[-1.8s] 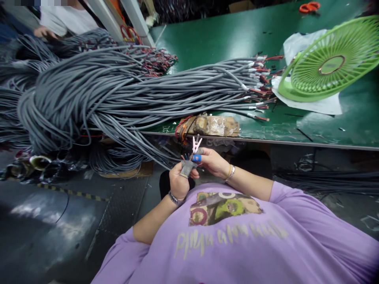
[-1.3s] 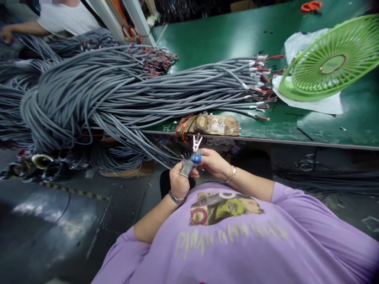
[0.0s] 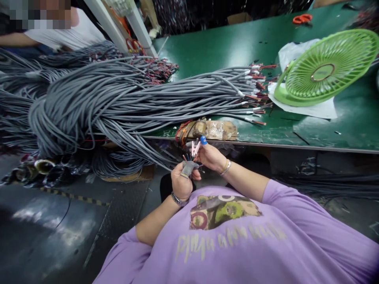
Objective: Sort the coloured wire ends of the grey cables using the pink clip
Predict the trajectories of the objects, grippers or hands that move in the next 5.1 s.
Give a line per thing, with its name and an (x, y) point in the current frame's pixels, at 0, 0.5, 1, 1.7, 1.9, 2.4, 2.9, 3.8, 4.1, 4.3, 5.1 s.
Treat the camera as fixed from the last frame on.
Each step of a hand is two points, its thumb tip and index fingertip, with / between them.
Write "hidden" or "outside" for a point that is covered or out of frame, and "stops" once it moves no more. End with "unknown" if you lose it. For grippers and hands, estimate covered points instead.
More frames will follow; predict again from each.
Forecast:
left hand: (191, 162)/(196, 166) (191, 162)/(196, 166) (187, 165)/(190, 164) (191, 164)/(191, 169) (191, 166)/(191, 170) (184, 169)/(188, 171) (188, 171)/(192, 175) (189, 165)/(192, 167) (189, 166)/(192, 169) (190, 168)/(192, 170) (188, 163)/(188, 164)
right hand: (199, 134)/(193, 148) (200, 133)/(191, 147) (197, 141)/(192, 147) (197, 135)/(192, 146) (200, 134)/(191, 145) (198, 166)/(195, 164) (194, 165)/(194, 165) (201, 140)/(194, 151) stops

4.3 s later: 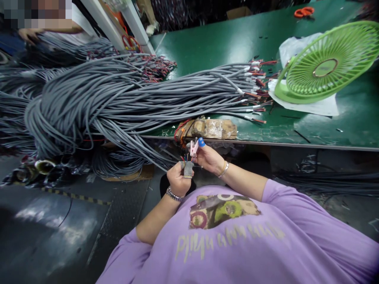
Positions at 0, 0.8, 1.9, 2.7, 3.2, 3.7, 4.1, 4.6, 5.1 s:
grey cable with coloured wire ends: (187, 161) (186, 160) (183, 162) (197, 173) (196, 172) (192, 170) (192, 168) (191, 163) (193, 164)
left hand: (189, 168)/(192, 170) (187, 163)/(187, 164) (185, 166)/(186, 165) (199, 172)/(198, 177) (200, 175)/(197, 180) (191, 169)/(193, 174) (193, 170)/(193, 174) (188, 161)/(189, 165) (192, 163)/(192, 165)
right hand: (198, 136)/(191, 147) (198, 137)/(192, 150) (192, 165)/(195, 164) (200, 170)/(200, 170) (198, 170)/(202, 170) (195, 168)/(198, 167) (194, 167)/(198, 167) (197, 134)/(190, 147) (196, 133)/(192, 145)

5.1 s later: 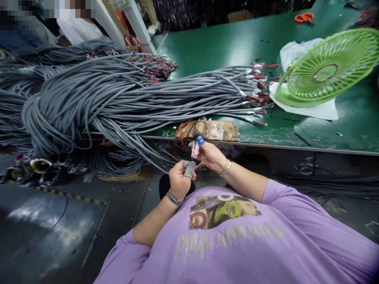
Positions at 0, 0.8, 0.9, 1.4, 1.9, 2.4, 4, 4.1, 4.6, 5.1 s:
bunch of grey cables: hidden hidden hidden hidden hidden hidden (155, 84) (155, 90) (71, 9) hidden
left hand: (193, 165)/(193, 166) (189, 163)/(191, 167) (189, 162)/(190, 167) (191, 163)/(192, 168) (194, 166)/(194, 167) (181, 150)/(183, 143) (152, 101)/(153, 90) (159, 105)/(161, 95) (126, 45)/(119, 57) outside/(68, 177)
right hand: (198, 134)/(193, 146) (201, 140)/(195, 150) (200, 138)/(193, 149) (201, 134)/(192, 146) (210, 146)/(205, 153) (264, 122)/(261, 126) (264, 119)/(259, 122) (264, 119)/(259, 122) (265, 119)/(261, 123) (263, 122)/(259, 124)

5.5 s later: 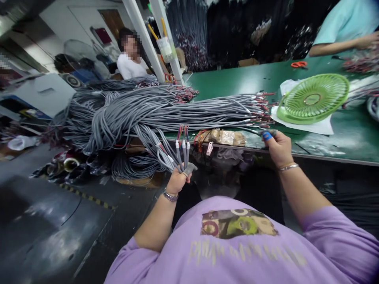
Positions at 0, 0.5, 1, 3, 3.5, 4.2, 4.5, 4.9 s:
bunch of grey cables: (181, 160) (193, 164) (205, 167) (191, 166) (195, 169) (197, 164) (171, 170) (143, 182)
right hand: (263, 137)/(261, 140) (187, 175)/(191, 163) (204, 175)/(202, 170) (199, 183)/(203, 181) (202, 177)/(207, 178) (204, 169)/(204, 166) (213, 174)/(212, 175) (219, 166)/(221, 168)

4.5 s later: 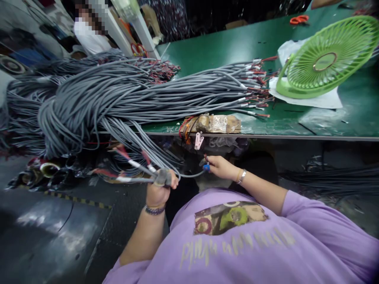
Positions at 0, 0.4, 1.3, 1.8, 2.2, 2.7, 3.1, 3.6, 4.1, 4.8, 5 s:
bunch of grey cables: (151, 175) (111, 201) (182, 164) (183, 166) (171, 168) (177, 168) (179, 167) (174, 167) (172, 165) (189, 170) (183, 171)
left hand: (164, 170)/(169, 184) (137, 194)/(150, 197) (198, 168)/(193, 168) (196, 168)/(194, 174) (187, 164)/(193, 163) (195, 168)/(195, 167) (194, 161)/(197, 159) (193, 165)/(195, 164) (191, 166)/(192, 160) (204, 172)/(202, 169) (195, 169)/(195, 162)
right hand: (205, 168)/(205, 169) (212, 157)/(213, 159) (190, 165)/(196, 163) (192, 165)/(198, 164) (201, 156)/(204, 156) (201, 159)/(205, 158) (198, 165)/(203, 163) (198, 162)/(203, 161) (199, 160)/(203, 160) (193, 166)/(196, 164) (197, 160)/(201, 160)

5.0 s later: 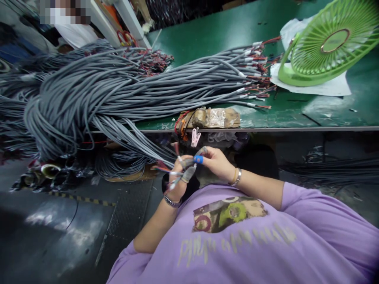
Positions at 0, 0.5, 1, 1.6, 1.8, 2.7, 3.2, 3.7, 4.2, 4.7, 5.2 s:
bunch of grey cables: (180, 170) (146, 167) (180, 167) (174, 164) (170, 164) (174, 166) (179, 167) (168, 163) (172, 163) (167, 163) (165, 161)
left hand: (192, 167)/(192, 160) (166, 164)/(166, 153) (195, 167)/(194, 170) (191, 159)/(191, 162) (188, 159)/(187, 160) (191, 165)/(188, 167) (194, 171)/(190, 175) (188, 160)/(185, 166) (190, 160)/(188, 165) (187, 158)/(185, 164) (184, 155)/(184, 160)
right hand: (194, 158)/(199, 158) (202, 152)/(206, 152) (192, 160)/(199, 159) (192, 158)/(198, 158) (190, 162)/(197, 162) (193, 161)/(194, 160) (187, 164)/(192, 163) (194, 165)/(197, 163) (193, 161)/(196, 161) (193, 159)/(197, 158) (191, 162)/(195, 161)

